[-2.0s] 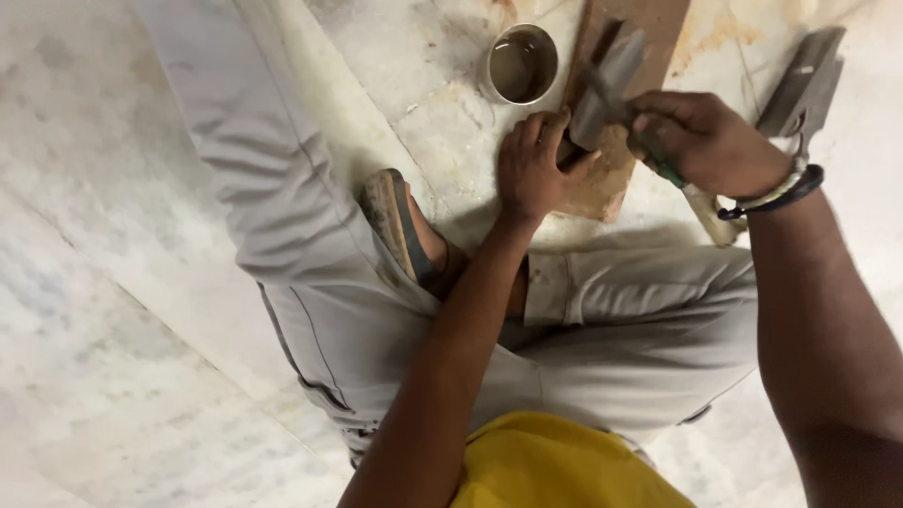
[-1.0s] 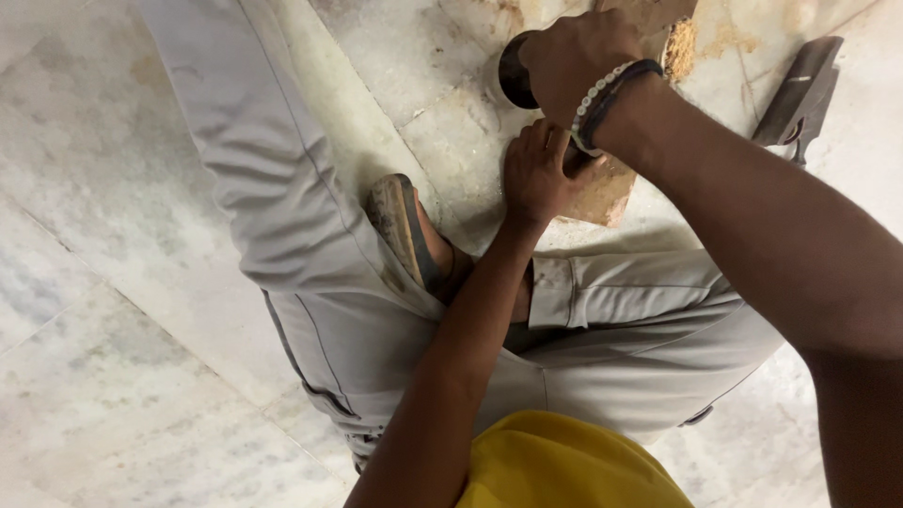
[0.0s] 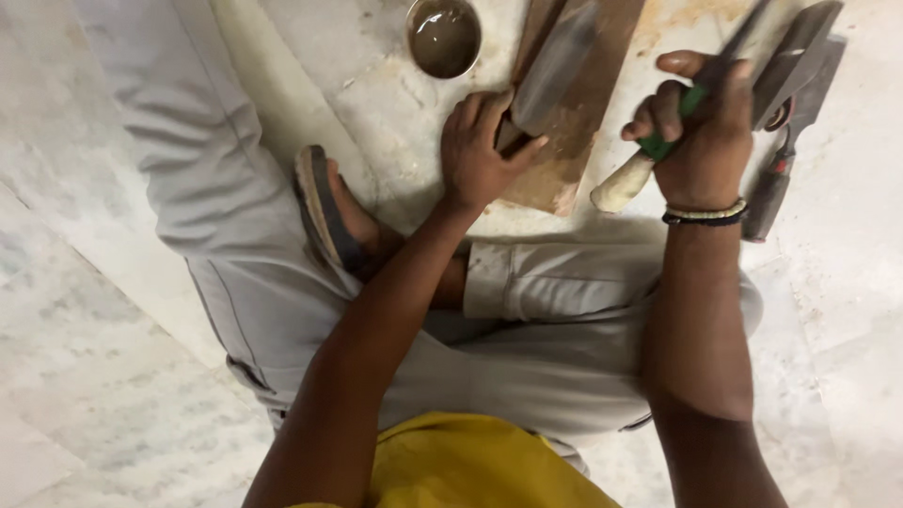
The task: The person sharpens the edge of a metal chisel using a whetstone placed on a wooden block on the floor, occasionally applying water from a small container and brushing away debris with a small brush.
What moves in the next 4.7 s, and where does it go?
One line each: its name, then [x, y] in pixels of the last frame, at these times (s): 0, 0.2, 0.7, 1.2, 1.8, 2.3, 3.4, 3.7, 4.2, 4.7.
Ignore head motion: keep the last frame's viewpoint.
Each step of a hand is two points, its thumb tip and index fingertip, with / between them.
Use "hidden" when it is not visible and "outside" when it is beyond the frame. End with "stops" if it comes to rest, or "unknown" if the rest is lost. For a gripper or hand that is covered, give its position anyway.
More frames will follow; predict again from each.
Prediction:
narrow chisel with green and cream handle: [687, 106] [671, 119] [678, 164] [615, 151] [653, 165] [683, 122] [642, 194] [685, 125] [665, 172] [648, 189]
grey whetstone: [555, 68] [559, 72] [553, 71] [548, 77] [547, 77] [542, 86] [540, 67] [542, 84] [546, 85] [555, 76]
right hand: [757, 77]/[670, 86] [723, 90]/[664, 98] [723, 122]/[663, 96] [633, 122]/[629, 59] [590, 117]/[559, 84] [602, 64]/[578, 44] [569, 140]/[541, 118] [602, 73]/[613, 66] [591, 112]/[590, 92] [584, 141]/[557, 106]

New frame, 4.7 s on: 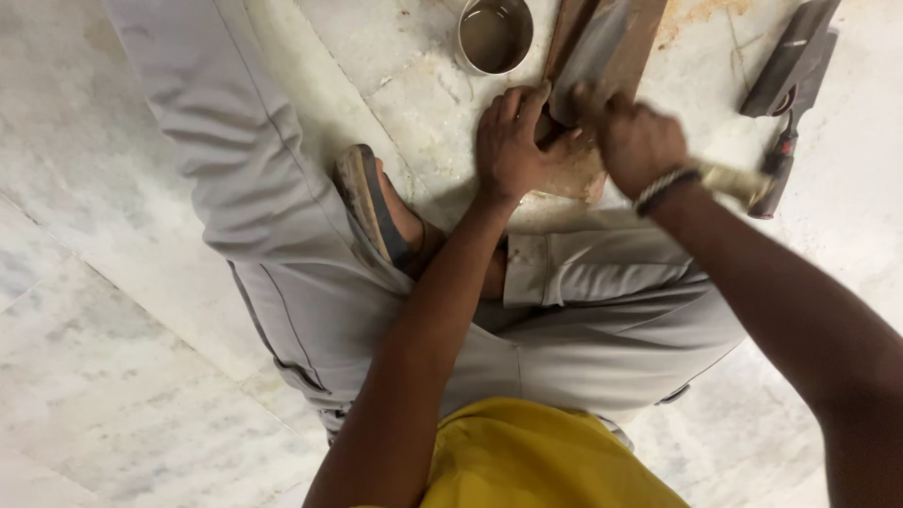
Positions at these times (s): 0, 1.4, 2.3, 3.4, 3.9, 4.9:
narrow chisel with green and cream handle: [677, 162] [663, 174] [661, 179] [626, 117] [677, 109] [605, 124]
grey whetstone: [590, 56] [587, 52] [603, 48] [796, 128] [848, 109] [687, 81]
left hand: [577, 129]/[546, 80] [571, 133]/[542, 79] [567, 132]/[551, 88] [545, 141]/[518, 102] [523, 129]/[498, 90] [484, 61]/[455, 35]
right hand: [612, 121]/[584, 89] [596, 141]/[575, 117] [586, 138]/[585, 123] [574, 102]/[587, 38] [670, 92]/[697, 38] [648, 58]/[661, 5]

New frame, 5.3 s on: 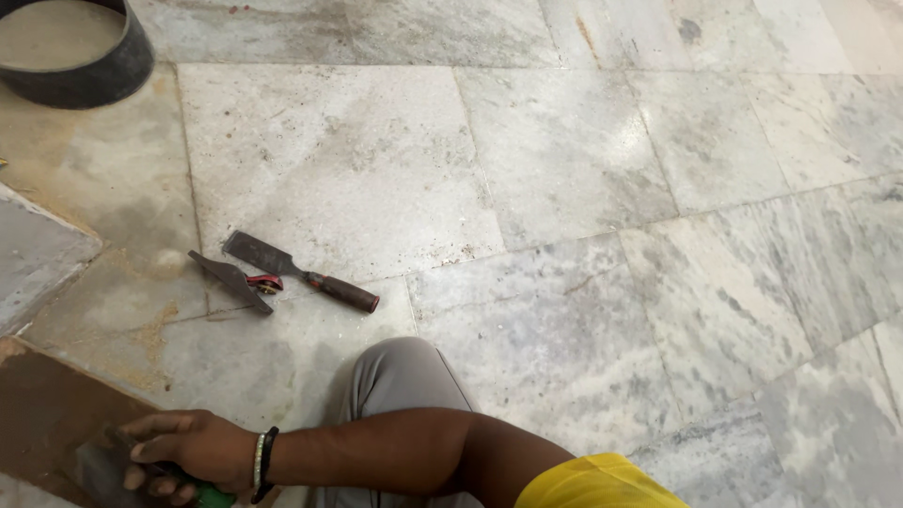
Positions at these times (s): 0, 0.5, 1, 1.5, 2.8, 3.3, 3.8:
narrow chisel with green and cream handle: [183, 483] [115, 480] [116, 466] [121, 484] [143, 437] [151, 438] [177, 449]
grey whetstone: [103, 473] [89, 464] [79, 470] [103, 484] [141, 466] stops
left hand: [151, 446]/[115, 474] [147, 444]/[116, 470] [154, 457]/[131, 484] [152, 455]/[137, 481] [202, 475]/[205, 498] outside outside
right hand: [140, 452]/[118, 435] [121, 494]/[103, 479] [111, 478]/[98, 445] [131, 504]/[128, 492] [132, 463]/[120, 451] [142, 461]/[148, 468] [158, 421]/[167, 485]

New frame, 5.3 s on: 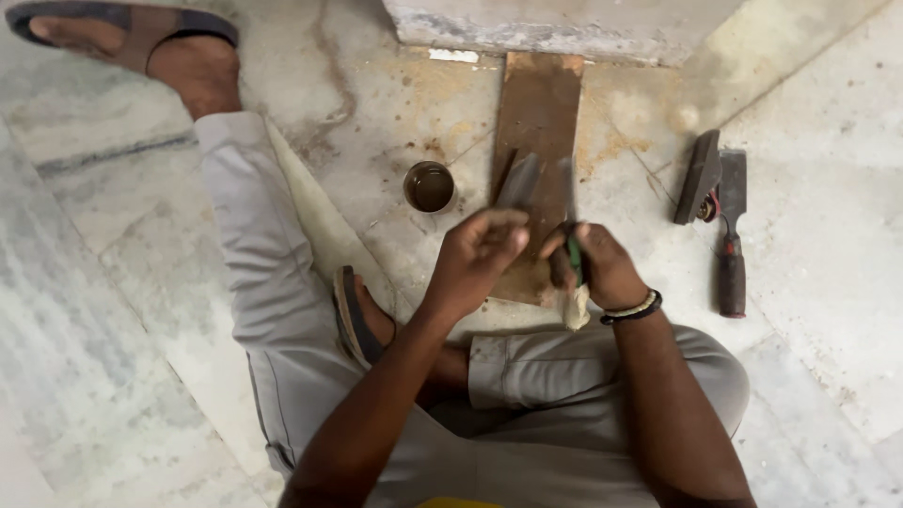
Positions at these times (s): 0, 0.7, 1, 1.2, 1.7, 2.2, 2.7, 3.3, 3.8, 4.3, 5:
narrow chisel with green and cream handle: [573, 251] [513, 214] [492, 183] [485, 186] [590, 222] [585, 234] [568, 239] [555, 235] [568, 235] [573, 228] [583, 225]
grey whetstone: [518, 186] [518, 186] [518, 186] [518, 186] [518, 186] [525, 212] stops
left hand: [518, 236]/[522, 222] [451, 252]/[453, 249] [450, 248]/[455, 247] [451, 250]/[456, 251] [472, 264]/[469, 259] [533, 261]/[497, 219] [534, 255]/[502, 228] [532, 263]/[500, 228] stops
right hand: [583, 221]/[546, 252] [508, 215]/[499, 204] [477, 197]/[485, 192] [470, 201]/[477, 197] [575, 233]/[568, 215] [589, 240]/[569, 210] [559, 246]/[548, 206] [556, 247]/[535, 220] [563, 243]/[545, 210] [568, 236]/[549, 205] [573, 227]/[562, 197]

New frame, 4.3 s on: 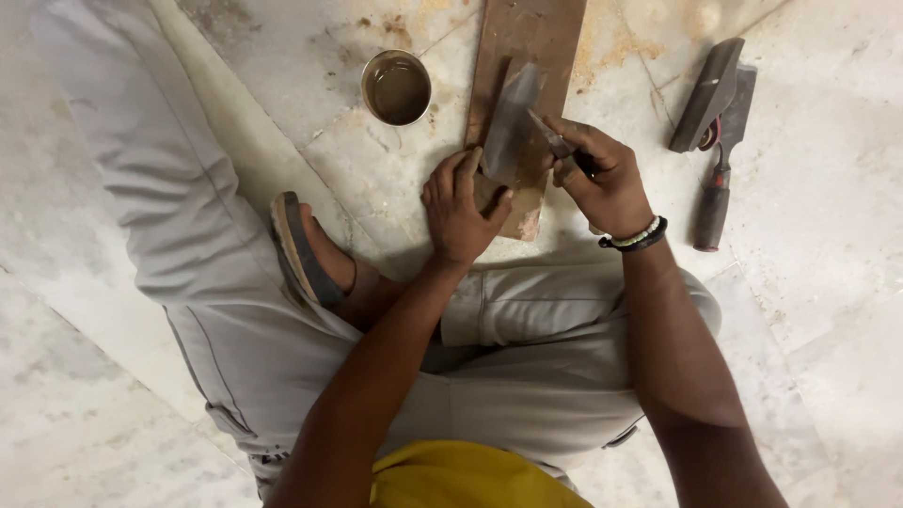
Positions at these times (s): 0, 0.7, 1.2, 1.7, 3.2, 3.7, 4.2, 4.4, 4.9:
narrow chisel with green and cream handle: [573, 155] [598, 161] [599, 164] [605, 168] [598, 198] [600, 198] [597, 198] [599, 199] [591, 195]
left hand: [509, 194]/[476, 148] [508, 194]/[473, 149] [509, 193]/[474, 149] [510, 191]/[473, 142] [538, 185]/[543, 160] [527, 189]/[519, 151] [545, 206]/[532, 162] [549, 205]/[540, 171] [534, 173]/[520, 164]
right hand: [563, 164]/[549, 122] [580, 160]/[582, 121] [579, 163]/[584, 125] [584, 169]/[585, 126] [581, 209]/[563, 165] [583, 207]/[567, 169] [588, 205]/[568, 170] [590, 208]/[570, 172] [556, 190]/[550, 158]

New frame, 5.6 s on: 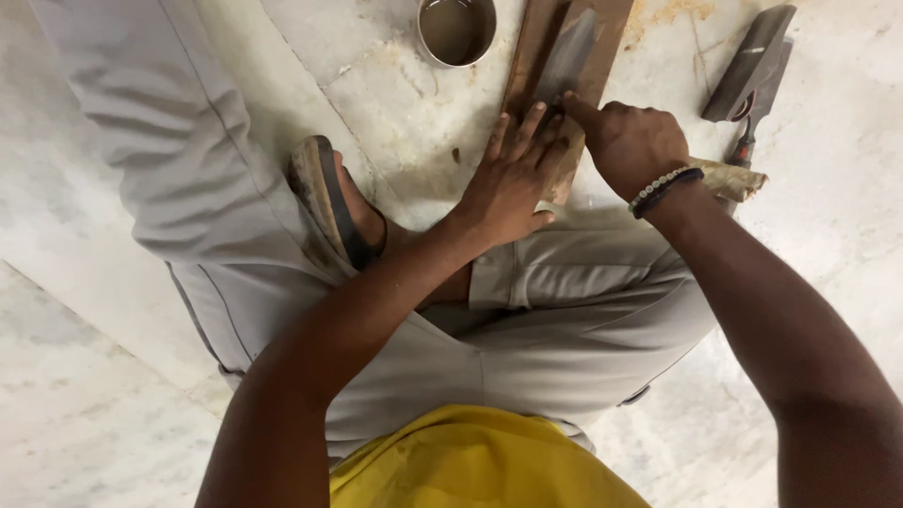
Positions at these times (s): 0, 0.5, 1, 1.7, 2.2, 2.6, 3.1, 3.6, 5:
narrow chisel with green and cream handle: [663, 155] [656, 153] [658, 165] [657, 167] [664, 159] [688, 136] [689, 149] [685, 133] [667, 148]
grey whetstone: [566, 65] [566, 65] [566, 65] [566, 65] [572, 58] [586, 17] [572, 44] stops
left hand: [552, 221]/[562, 141] [555, 214]/[559, 136] [556, 217]/[552, 130] [574, 215]/[560, 129] [558, 177]/[567, 96] [594, 115]/[597, 43] [579, 185]/[580, 84] [562, 205]/[574, 117] [585, 204]/[564, 101]
right hand: [593, 123]/[568, 97] [588, 122]/[563, 103] [594, 135]/[562, 101] [593, 126]/[568, 88] [601, 113]/[588, 81] [665, 105]/[665, 66] [603, 115]/[590, 78] [599, 112]/[579, 78] [602, 109]/[575, 83]

